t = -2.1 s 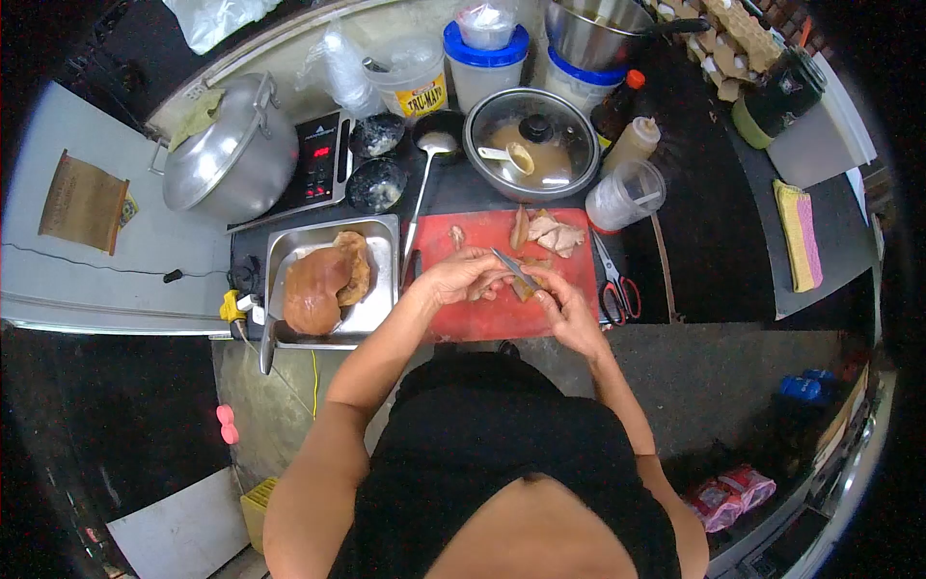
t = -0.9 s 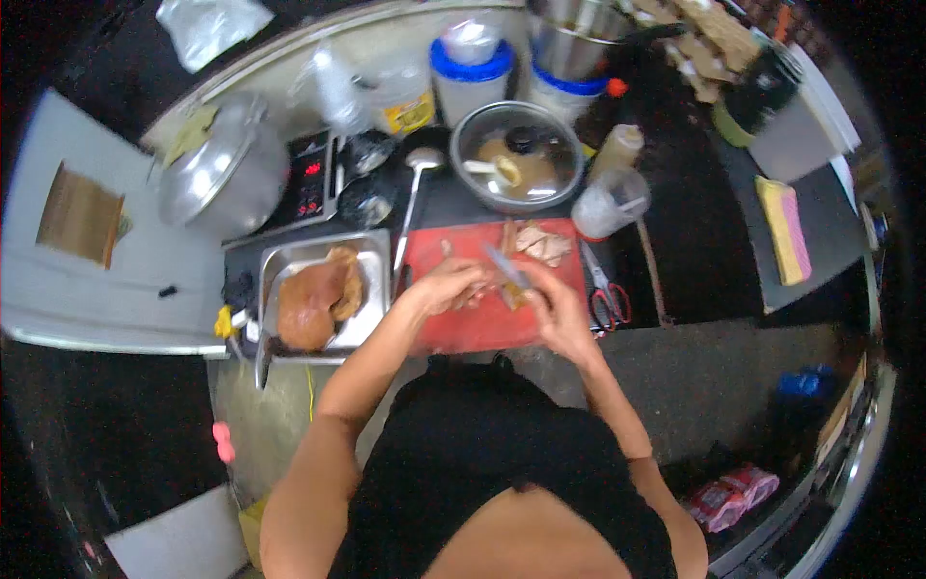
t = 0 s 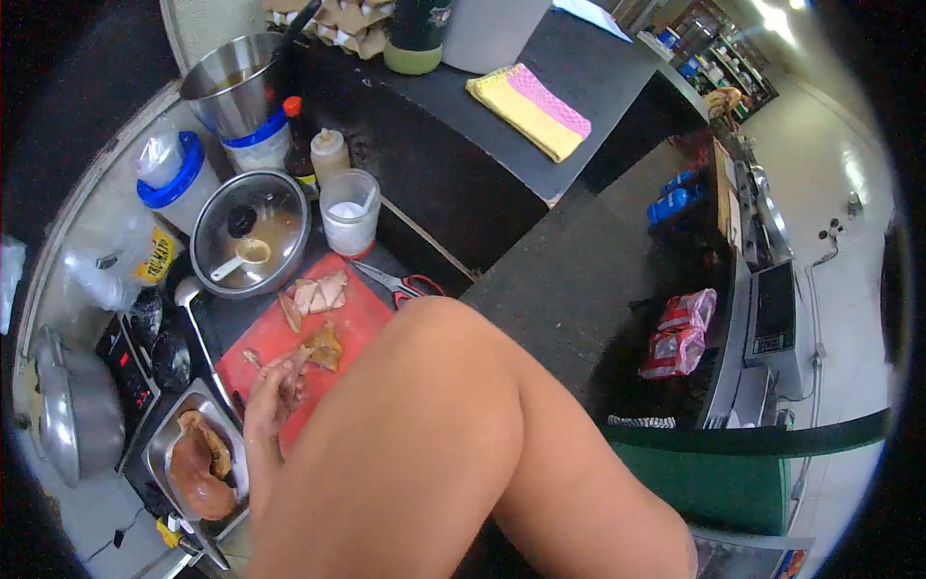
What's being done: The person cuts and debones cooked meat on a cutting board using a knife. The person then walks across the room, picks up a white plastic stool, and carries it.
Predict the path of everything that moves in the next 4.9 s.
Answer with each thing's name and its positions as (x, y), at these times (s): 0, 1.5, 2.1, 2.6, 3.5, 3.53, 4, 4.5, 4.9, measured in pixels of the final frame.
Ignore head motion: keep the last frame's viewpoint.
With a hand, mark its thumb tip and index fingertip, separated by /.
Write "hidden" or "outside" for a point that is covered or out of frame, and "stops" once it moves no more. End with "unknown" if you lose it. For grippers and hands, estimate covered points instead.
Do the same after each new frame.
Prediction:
steel kitchen knife: hidden (281, 363) (277, 360) (284, 346) (275, 364) (275, 364) (267, 359) (291, 343) (272, 375)
cooked meat piece on the bone: (308, 353) (286, 383) (285, 379) (286, 379) (284, 384) (283, 384) (282, 377) (284, 375) (282, 386)
left hand: (295, 364)/(306, 354) (273, 367)/(277, 358) (269, 368)/(273, 357) (265, 371)/(273, 361) (261, 373)/(273, 363) (261, 373)/(273, 363) (256, 374)/(273, 360) (259, 373)/(274, 360) (266, 373)/(275, 370)
right hand: outside (307, 374)/(286, 352) (301, 372)/(282, 350) (302, 360)/(284, 341) (297, 379)/(278, 359) (296, 378)/(278, 359) (293, 375)/(279, 351) (302, 360)/(290, 342) (295, 384)/(273, 364)

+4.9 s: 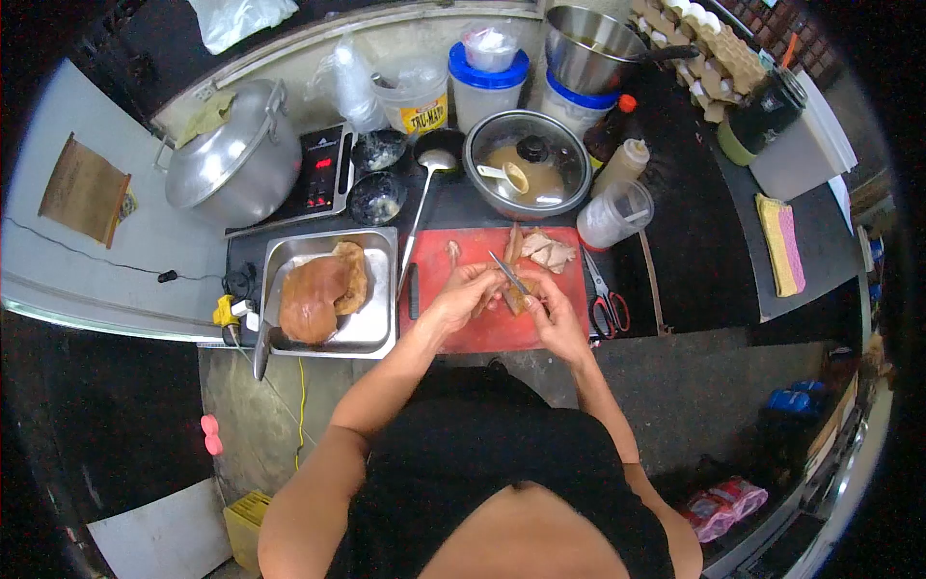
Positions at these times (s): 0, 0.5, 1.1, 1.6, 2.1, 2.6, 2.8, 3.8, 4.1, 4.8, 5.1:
steel kitchen knife: (512, 278) (513, 275) (513, 274) (516, 271) (524, 261) (554, 277) (548, 281) (530, 263) (541, 269) (543, 308) (539, 313)
cooked meat piece on the bone: (508, 292) (507, 291) (507, 290) (509, 289) (515, 288) (530, 286) (530, 294) (519, 282) (512, 279) (498, 279) (493, 278)
left hand: (502, 273)/(509, 277) (504, 269)/(510, 274) (503, 268)/(513, 269) (504, 268)/(513, 269) (499, 267)/(510, 269) (519, 275)/(528, 274) (531, 275)/(538, 278) (506, 266)/(517, 269) (495, 266)/(505, 268) (483, 272)/(495, 276) (477, 271)/(491, 273)
right hand: (526, 300)/(521, 272) (526, 297)/(522, 271) (523, 297)/(522, 269) (529, 295)/(527, 266) (538, 289)/(536, 267) (550, 298)/(551, 279) (549, 305)/(552, 282) (533, 294)/(536, 275) (533, 290)/(539, 273) (538, 313)/(547, 303) (535, 326)/(556, 310)

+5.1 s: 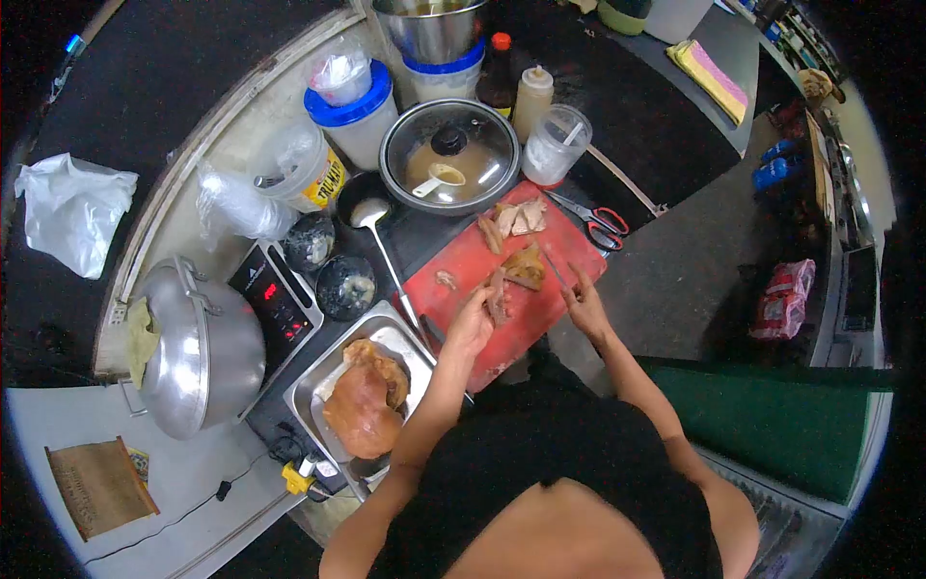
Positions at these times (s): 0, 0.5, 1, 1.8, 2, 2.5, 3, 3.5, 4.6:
steel kitchen knife: (560, 278) (571, 249) (600, 258) hidden hidden hidden hidden hidden hidden
cooked meat piece on the bone: (506, 281) (512, 267) (551, 250) hidden hidden hidden hidden hidden hidden
left hand: (490, 286)/(500, 277) (492, 272)/(488, 249) (590, 264)/(577, 245) (761, 156)/(755, 151) (782, 158)/(779, 156) (760, 171)/(755, 170) (751, 151)/(747, 152) (777, 114)/(774, 114) (702, 49)/(702, 50)
right hand: (564, 290)/(570, 264) (553, 263)/(563, 243) (649, 266)/(640, 247) (778, 188)/(782, 181) (774, 199)/(773, 197) (811, 187)/(811, 188) (799, 149)/(800, 148) (788, 131)/(785, 130) (711, 42)/(710, 42)

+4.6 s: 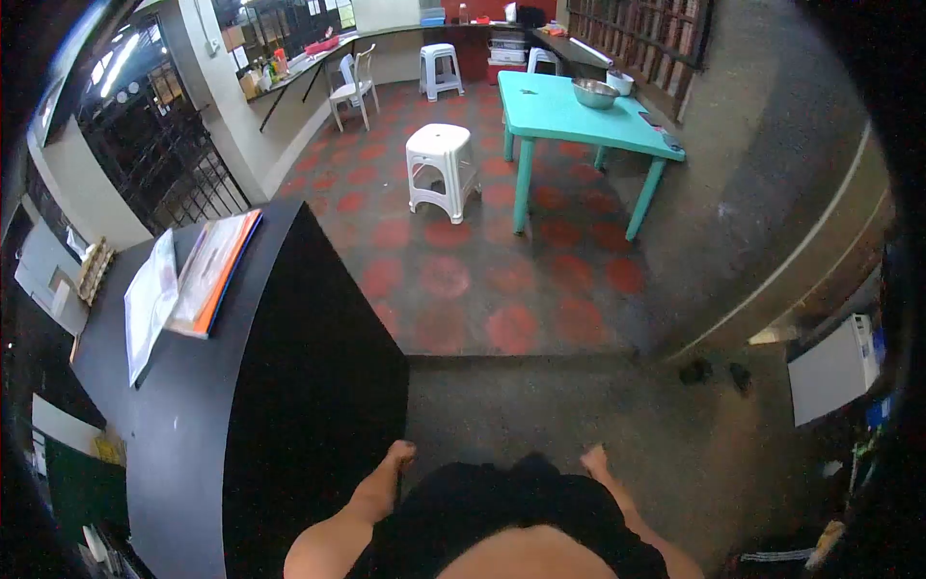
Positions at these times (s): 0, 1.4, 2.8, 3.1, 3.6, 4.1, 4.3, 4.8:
white plastic stool: (441, 166) (441, 166) (422, 168) (430, 233) (516, 366) (530, 542) outside outside
left hand: (415, 452)/(415, 456) (385, 193)/(384, 198) (576, 224)/(577, 234) (601, 269)/(600, 276) (610, 386)/(589, 382) (615, 572)/(590, 566) outside outside
right hand: (585, 454)/(588, 452) (469, 151)/(467, 155) (421, 131)/(424, 137) (422, 177)/(418, 185) (461, 273)/(471, 296) (450, 510)/(466, 520) (428, 569)/(456, 571) outside

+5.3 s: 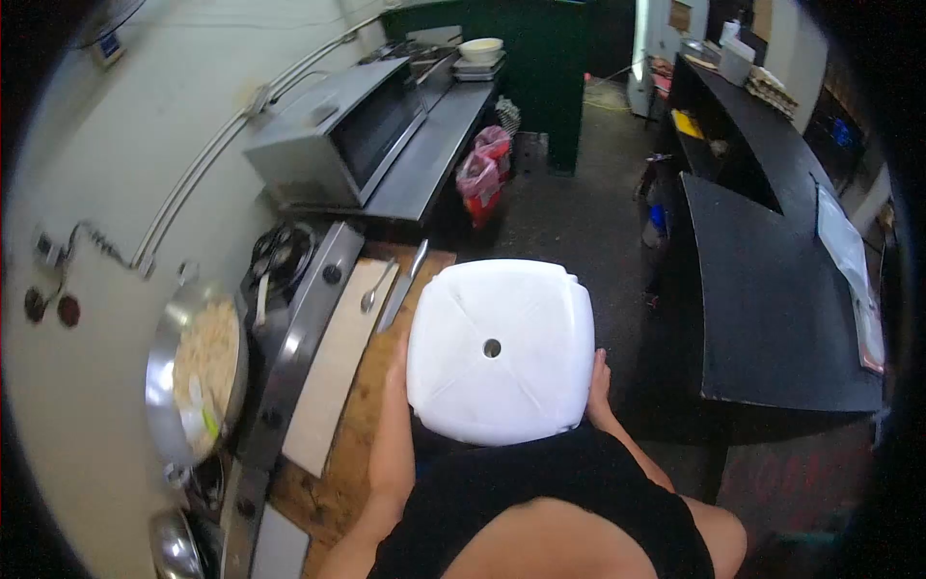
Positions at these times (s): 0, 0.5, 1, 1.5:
white plastic stool: (499, 350) (549, 216) (589, 135) (610, 86)
left hand: (406, 327)/(429, 331) (485, 181)/(498, 192) (534, 117)/(541, 128) (576, 75)/(582, 83)
right hand: (601, 347)/(581, 365) (632, 247)/(609, 253) (647, 154)/(631, 162) (653, 101)/(641, 107)

